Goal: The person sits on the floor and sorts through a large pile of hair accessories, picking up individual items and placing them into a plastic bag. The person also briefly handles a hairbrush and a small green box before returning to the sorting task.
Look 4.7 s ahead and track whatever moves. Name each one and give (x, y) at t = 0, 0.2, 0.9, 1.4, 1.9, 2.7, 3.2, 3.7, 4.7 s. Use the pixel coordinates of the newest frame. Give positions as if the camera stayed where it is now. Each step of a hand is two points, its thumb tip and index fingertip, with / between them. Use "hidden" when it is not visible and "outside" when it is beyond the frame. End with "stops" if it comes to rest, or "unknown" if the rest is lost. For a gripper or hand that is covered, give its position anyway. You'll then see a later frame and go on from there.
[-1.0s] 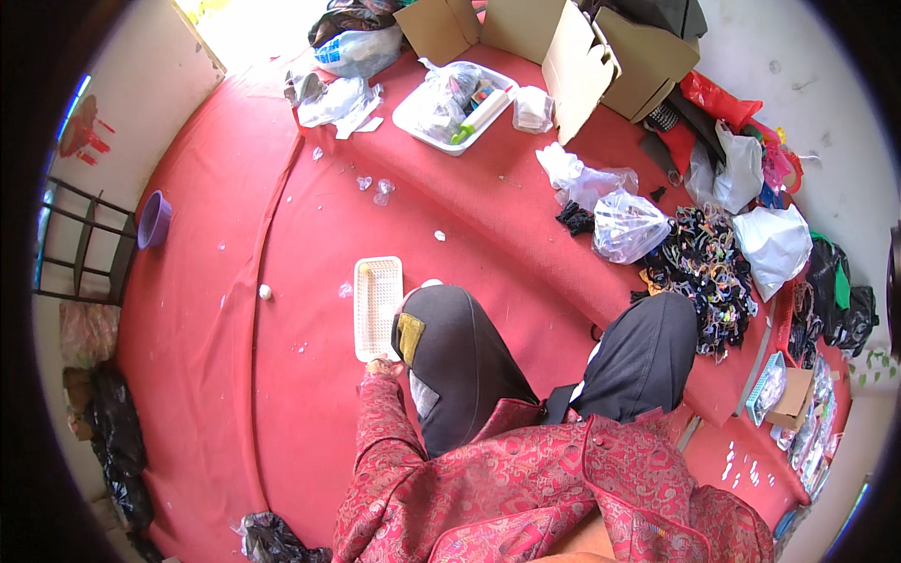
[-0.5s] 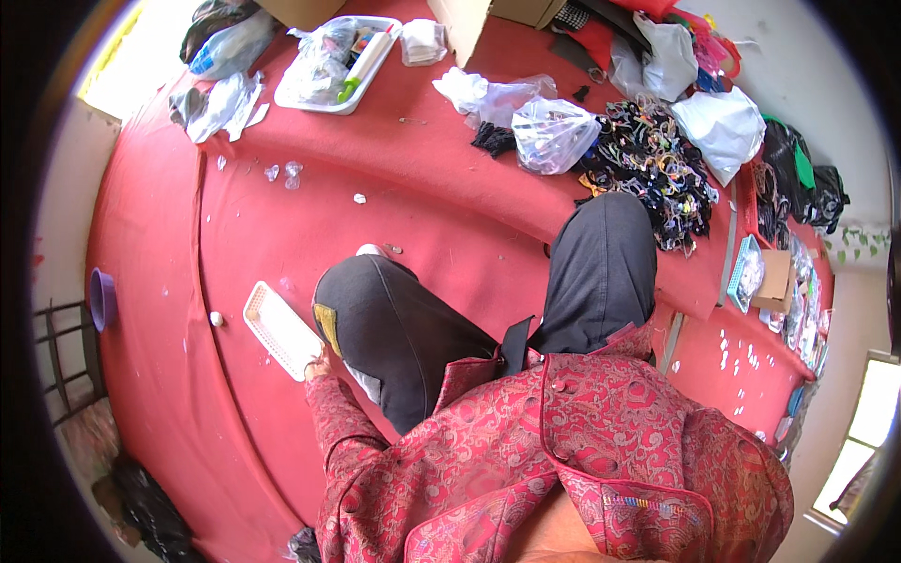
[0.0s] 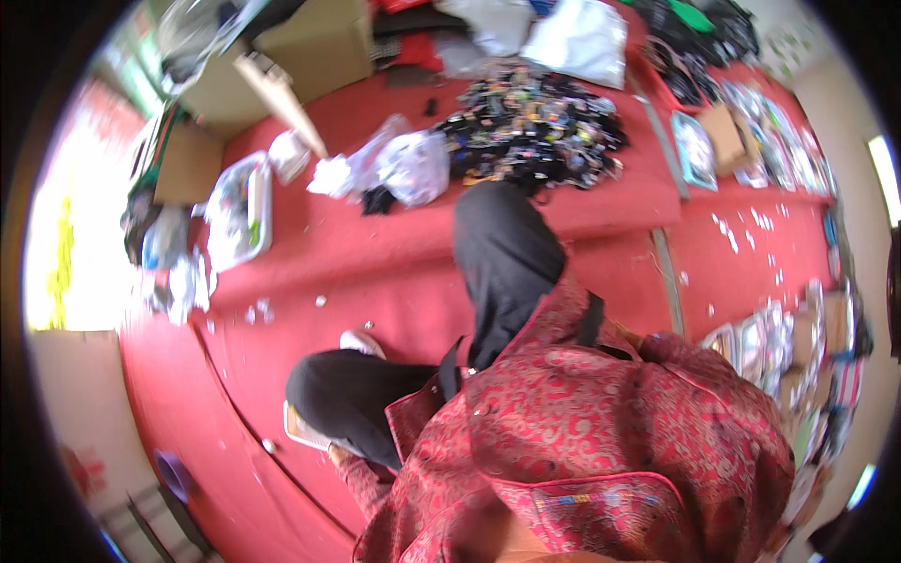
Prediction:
left hand: (324, 425)/(327, 420) (277, 395)/(279, 389) (291, 362)/(270, 344) (326, 359)/(308, 338) (314, 362)/(296, 352) (319, 398)/(295, 385) (320, 424)/(286, 416) (325, 406)/(309, 395) (310, 412)/(296, 408)

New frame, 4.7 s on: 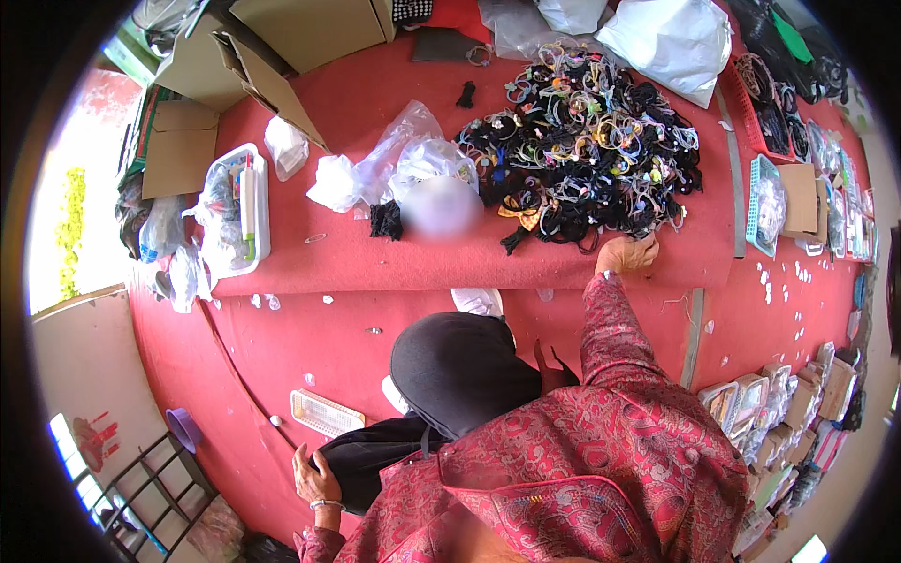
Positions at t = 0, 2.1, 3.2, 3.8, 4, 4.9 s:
low stool with green cushion: (551, 371) (551, 371) (551, 371) (551, 371) (551, 371) (576, 417)
left hand: (315, 453)/(303, 445) (365, 272)/(319, 256) (349, 253)/(307, 241) (351, 264)/(302, 246) (354, 257)/(302, 239) (337, 252)/(302, 248)
right hand: (636, 238)/(653, 232) (633, 221)/(645, 216) (634, 237)/(654, 237) (628, 243)/(651, 245) (650, 309)/(654, 305) (522, 458)/(543, 457)

